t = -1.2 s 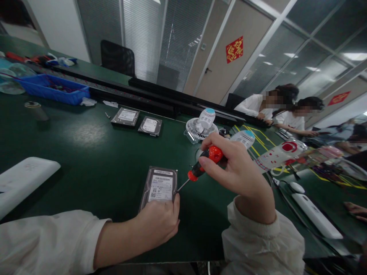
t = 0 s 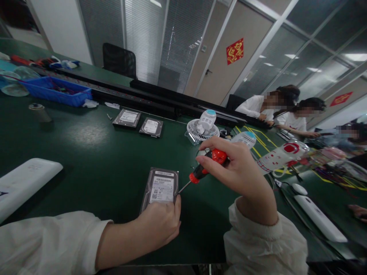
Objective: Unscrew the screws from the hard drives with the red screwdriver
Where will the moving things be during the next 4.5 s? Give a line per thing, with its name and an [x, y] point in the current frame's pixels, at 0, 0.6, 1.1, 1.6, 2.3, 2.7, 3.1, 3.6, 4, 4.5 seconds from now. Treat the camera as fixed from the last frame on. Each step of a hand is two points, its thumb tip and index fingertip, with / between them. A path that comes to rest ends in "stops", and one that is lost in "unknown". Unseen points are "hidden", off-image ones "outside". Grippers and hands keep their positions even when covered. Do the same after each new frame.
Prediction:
right hand: [197, 157]/[202, 155] [202, 164]/[196, 153] [199, 160]/[199, 155] [197, 159]/[201, 156] [200, 161]/[201, 155] [197, 160]/[203, 153] [197, 160]/[204, 156] [203, 160]/[204, 152] [204, 163]/[201, 160] [199, 160]/[203, 155]

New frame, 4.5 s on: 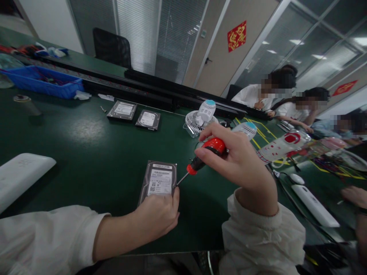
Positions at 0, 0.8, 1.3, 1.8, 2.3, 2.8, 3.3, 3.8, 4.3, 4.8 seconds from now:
right hand: [197, 151]/[201, 145] [198, 148]/[197, 143] [197, 154]/[200, 144] [203, 159]/[197, 150] [198, 151]/[198, 150] [198, 149]/[201, 150] [195, 148]/[201, 144] [197, 149]/[205, 152] [202, 153]/[202, 145] [202, 147]/[202, 154]

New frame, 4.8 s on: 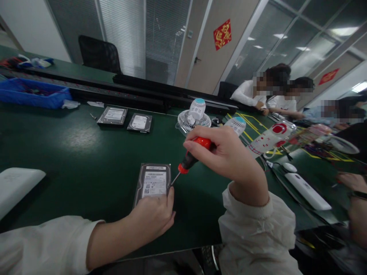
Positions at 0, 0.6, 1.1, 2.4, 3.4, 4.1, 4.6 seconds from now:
right hand: [187, 145]/[188, 151] [189, 151]/[186, 147] [178, 151]/[186, 146] [181, 148]/[184, 143] [183, 153]/[186, 145] [187, 150]/[187, 146] [184, 150]/[189, 147]

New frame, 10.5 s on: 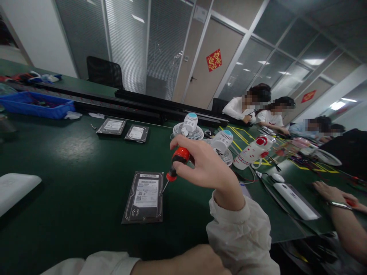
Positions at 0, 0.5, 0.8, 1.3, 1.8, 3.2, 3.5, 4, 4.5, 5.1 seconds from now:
right hand: [172, 163]/[174, 154] [173, 157]/[177, 154] [166, 154]/[177, 158] [169, 155]/[176, 155] [173, 158]/[175, 155] [165, 159]/[176, 155] [169, 161]/[178, 155] [173, 167]/[172, 159] [170, 160]/[169, 155] [168, 155]/[173, 154]

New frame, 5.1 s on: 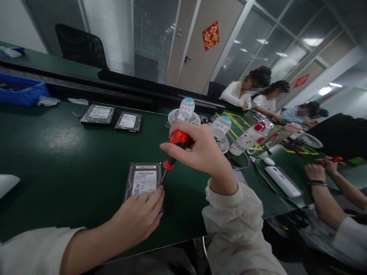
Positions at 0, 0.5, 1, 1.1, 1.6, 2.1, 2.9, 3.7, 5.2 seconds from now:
red and black screwdriver: [174, 154] [176, 155] [175, 155] [175, 155] [176, 153] [177, 154] [178, 154] [207, 174] [191, 184]
left hand: [160, 210]/[164, 193] [160, 210]/[164, 193] [160, 211]/[164, 193] [160, 211]/[164, 193] [161, 211]/[165, 193] [161, 211]/[164, 193] [161, 210]/[165, 192] [160, 211]/[164, 193] [155, 201]/[164, 189]
right hand: [167, 146]/[172, 144] [175, 146]/[171, 140] [169, 148]/[172, 141] [166, 144]/[174, 142] [166, 144]/[174, 141] [170, 149]/[172, 140] [174, 147]/[178, 145] [206, 180]/[213, 168] [185, 159]/[182, 157]

